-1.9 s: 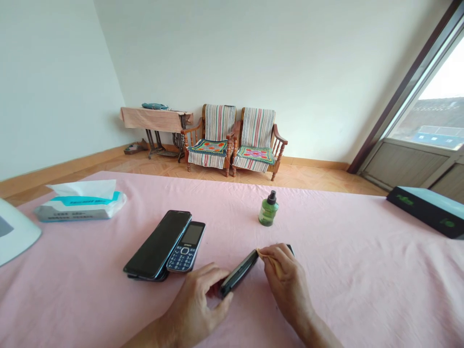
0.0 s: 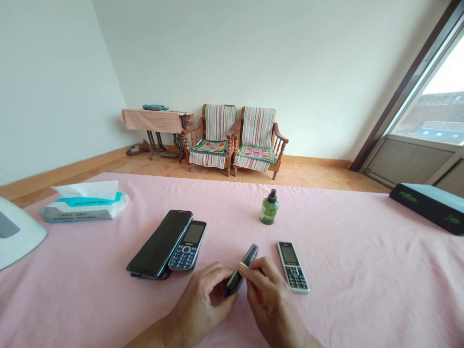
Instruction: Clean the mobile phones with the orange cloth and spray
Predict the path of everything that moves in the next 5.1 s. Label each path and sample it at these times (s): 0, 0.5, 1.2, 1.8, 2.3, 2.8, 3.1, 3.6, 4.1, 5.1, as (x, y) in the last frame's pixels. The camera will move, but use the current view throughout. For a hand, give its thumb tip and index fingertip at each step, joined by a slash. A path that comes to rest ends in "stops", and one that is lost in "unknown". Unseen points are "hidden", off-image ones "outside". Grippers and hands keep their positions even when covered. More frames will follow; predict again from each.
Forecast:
small black mobile phone: (241, 270) (241, 266) (244, 266) (244, 263) (243, 262) (242, 261) (245, 261) stops
orange cloth: (241, 266) (244, 261) (232, 283) (252, 268) (264, 259) (264, 260) hidden hidden hidden hidden
left hand: (231, 293)/(241, 284) (231, 285)/(236, 276) (230, 286)/(237, 281) (229, 282)/(239, 270) (229, 279)/(232, 274) (229, 278)/(234, 277) (228, 280)/(238, 275) (226, 274)/(245, 253) (226, 273)/(248, 253) (229, 272)/(247, 260)
right hand: (251, 282)/(236, 270) (253, 279)/(238, 267) (244, 293)/(226, 290) (270, 261)/(259, 255) (272, 264)/(260, 258) (270, 263)/(259, 258) (271, 265)/(258, 260) (269, 266)/(257, 261) stops

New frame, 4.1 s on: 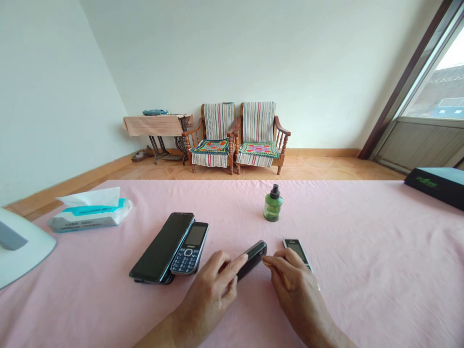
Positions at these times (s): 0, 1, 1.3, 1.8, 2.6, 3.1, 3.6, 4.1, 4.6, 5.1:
orange cloth: hidden hidden hidden hidden (267, 262) (267, 263) (267, 263) (266, 262) (270, 248) (240, 271)
left hand: (229, 275)/(250, 253) (232, 274)/(250, 260) (242, 271)/(254, 264) (240, 266)/(259, 249) (233, 268)/(241, 260) (234, 268)/(244, 258) (234, 265)/(244, 256) (236, 270)/(246, 252) (244, 272)/(250, 266) (247, 273)/(250, 273)
right hand: (274, 265)/(261, 261) (272, 265)/(260, 263) (272, 265)/(259, 262) (274, 266)/(259, 263) (273, 265)/(262, 266) (274, 265)/(262, 268) (274, 265)/(262, 268) (272, 264)/(260, 264) (278, 252)/(268, 244) (257, 273)/(242, 270)

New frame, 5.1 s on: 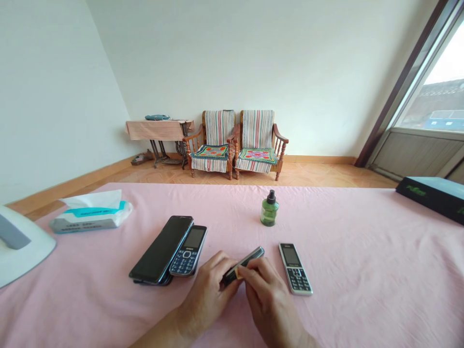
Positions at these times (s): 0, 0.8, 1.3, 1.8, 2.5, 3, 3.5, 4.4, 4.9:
orange cloth: (237, 273) (273, 252) (272, 267) (266, 259) (256, 263) (244, 273) (255, 272) (257, 271) (265, 261)
left hand: (243, 275)/(246, 274) (238, 270)/(239, 269) (247, 279)/(246, 274) (248, 283)/(246, 276) stops
right hand: (253, 275)/(239, 271) (273, 251)/(266, 250) (272, 260)/(264, 252) (273, 268)/(264, 254) (265, 281)/(253, 265) (258, 288)/(244, 270) (266, 282)/(252, 273) (268, 281)/(255, 272) (274, 277)/(265, 269)

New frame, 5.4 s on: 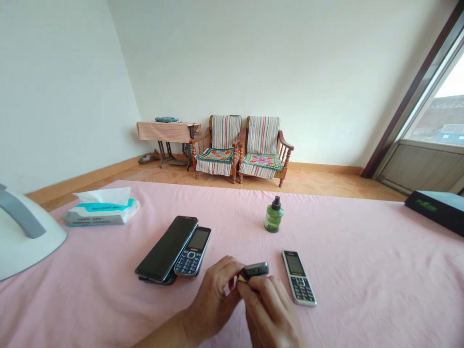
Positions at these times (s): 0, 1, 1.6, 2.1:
small black mobile phone: (253, 273) (249, 277) (245, 270) (248, 284)
orange cloth: (241, 279) (260, 259) (271, 273) (280, 284)
left hand: (252, 286)/(250, 288) (253, 289)/(256, 264) (246, 273)/(244, 266) (250, 284)/(243, 247)
right hand: (252, 299)/(238, 286) (267, 282)/(259, 262) (266, 288)/(256, 298) (271, 272)/(263, 273)

